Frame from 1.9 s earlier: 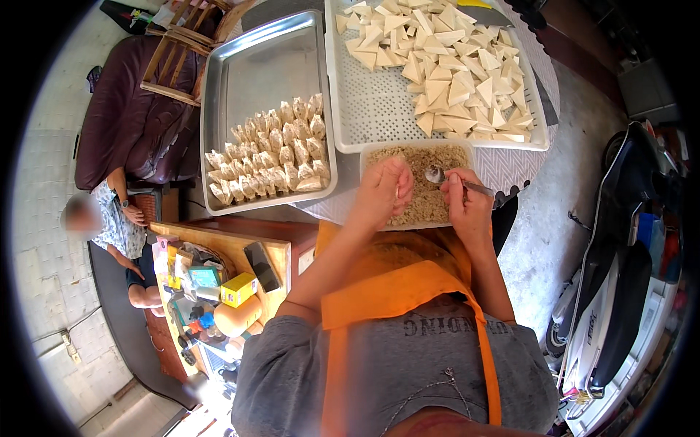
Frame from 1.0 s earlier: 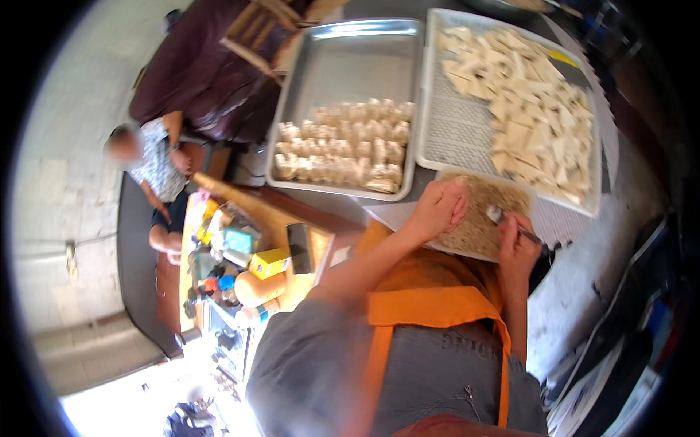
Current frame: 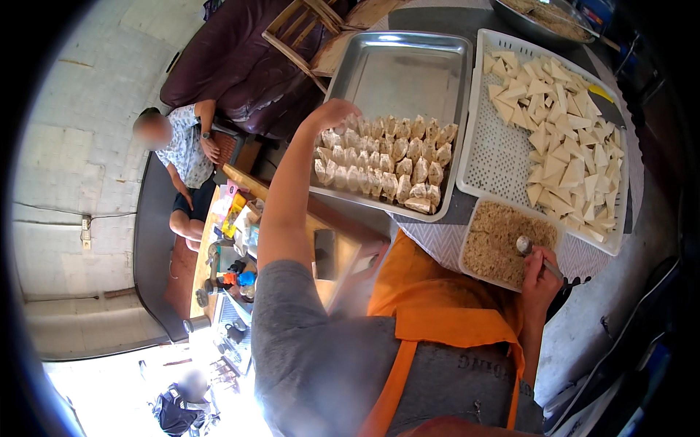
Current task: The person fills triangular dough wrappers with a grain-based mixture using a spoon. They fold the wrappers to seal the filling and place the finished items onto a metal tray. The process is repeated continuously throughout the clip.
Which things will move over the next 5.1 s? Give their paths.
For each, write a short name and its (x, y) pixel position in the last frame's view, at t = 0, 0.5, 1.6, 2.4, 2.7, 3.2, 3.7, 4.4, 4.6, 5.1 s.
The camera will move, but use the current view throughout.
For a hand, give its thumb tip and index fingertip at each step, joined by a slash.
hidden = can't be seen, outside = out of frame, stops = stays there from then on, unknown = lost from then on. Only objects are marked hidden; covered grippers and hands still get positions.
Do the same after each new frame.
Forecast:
metal spoon: (537, 256) (534, 255) (535, 255) (534, 253) (544, 253) (526, 269) (524, 260) (522, 272) (518, 271) (508, 274)
pale triangular wrapper: hidden hidden hidden hidden (511, 167) (504, 224) (503, 223) (500, 224) (501, 224) (506, 235)
left hand: (357, 111)/(359, 116) (353, 114)/(354, 119) (359, 101)/(360, 112) (499, 125)/(507, 116) (519, 174)/(522, 154) (506, 224)/(520, 204) (509, 219)/(518, 201) (500, 225)/(513, 213) (501, 226)/(515, 209) (502, 239)/(524, 228)
right hand: (539, 253)/(534, 251) (536, 253)/(532, 252) (535, 254)/(531, 252) (536, 251)/(532, 251) (550, 257)/(545, 251) (522, 266)/(527, 257) (526, 259)/(521, 255) (518, 269)/(523, 259) (513, 272)/(519, 259) (502, 270)/(513, 256)

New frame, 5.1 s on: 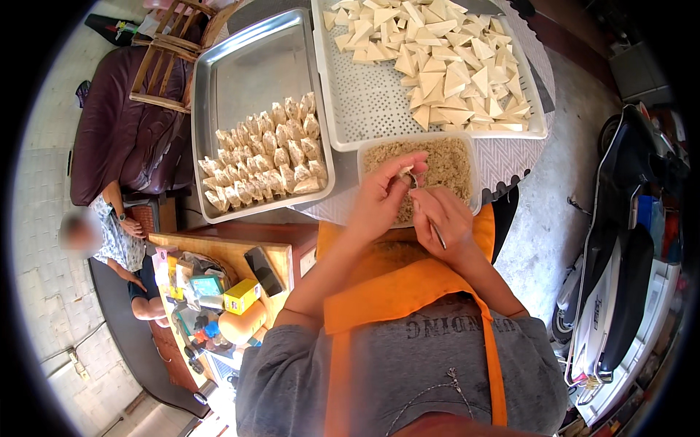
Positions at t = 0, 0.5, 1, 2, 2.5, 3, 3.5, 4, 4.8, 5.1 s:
metal spoon: (424, 210) (446, 155) (460, 170) (477, 176) (480, 177) (443, 185) (460, 182) (466, 183) (455, 183) (453, 180)
pale triangular wrapper: (406, 173) (376, 170) (393, 172) (406, 172) (407, 167) (403, 169) (390, 164) hidden hidden hidden
left hand: (404, 178)/(421, 156) (379, 171)/(389, 153) (391, 180)/(407, 153) (409, 164)/(421, 155) (411, 158)/(422, 156) (382, 145)/(416, 154) (361, 136)/(401, 151) (394, 147)/(409, 184) (416, 163)/(408, 164) (236, 107)/(232, 99)
right hand: (418, 208)/(417, 190) (444, 155)/(441, 162) (460, 165)/(446, 169) (473, 167)/(466, 174) (479, 170)/(472, 171) (439, 178)/(432, 177) (458, 175)/(450, 178) (459, 179)/(454, 180) (452, 178)/(449, 178) (450, 177)/(447, 178)

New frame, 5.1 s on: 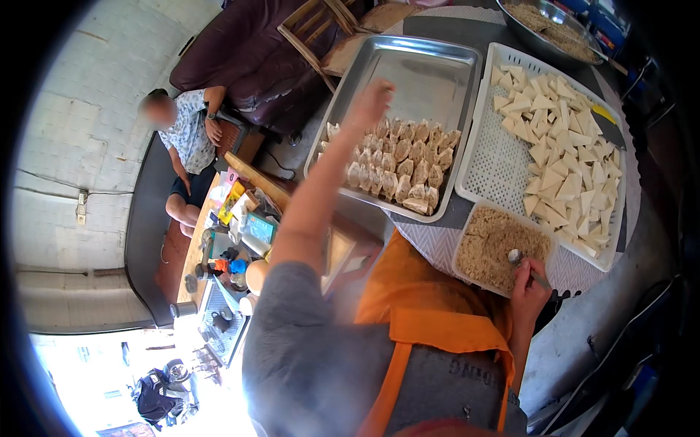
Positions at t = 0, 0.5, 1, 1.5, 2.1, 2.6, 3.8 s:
pale triangular wrapper: hidden (357, 113) (359, 118) (359, 115) (366, 118) (362, 119) (364, 99)
left hand: (394, 99)/(395, 91) (357, 110)/(364, 104) (355, 114)/(375, 114) (359, 121)/(375, 110) (367, 123)/(375, 114) (374, 119)/(376, 116) (367, 104)/(372, 94)

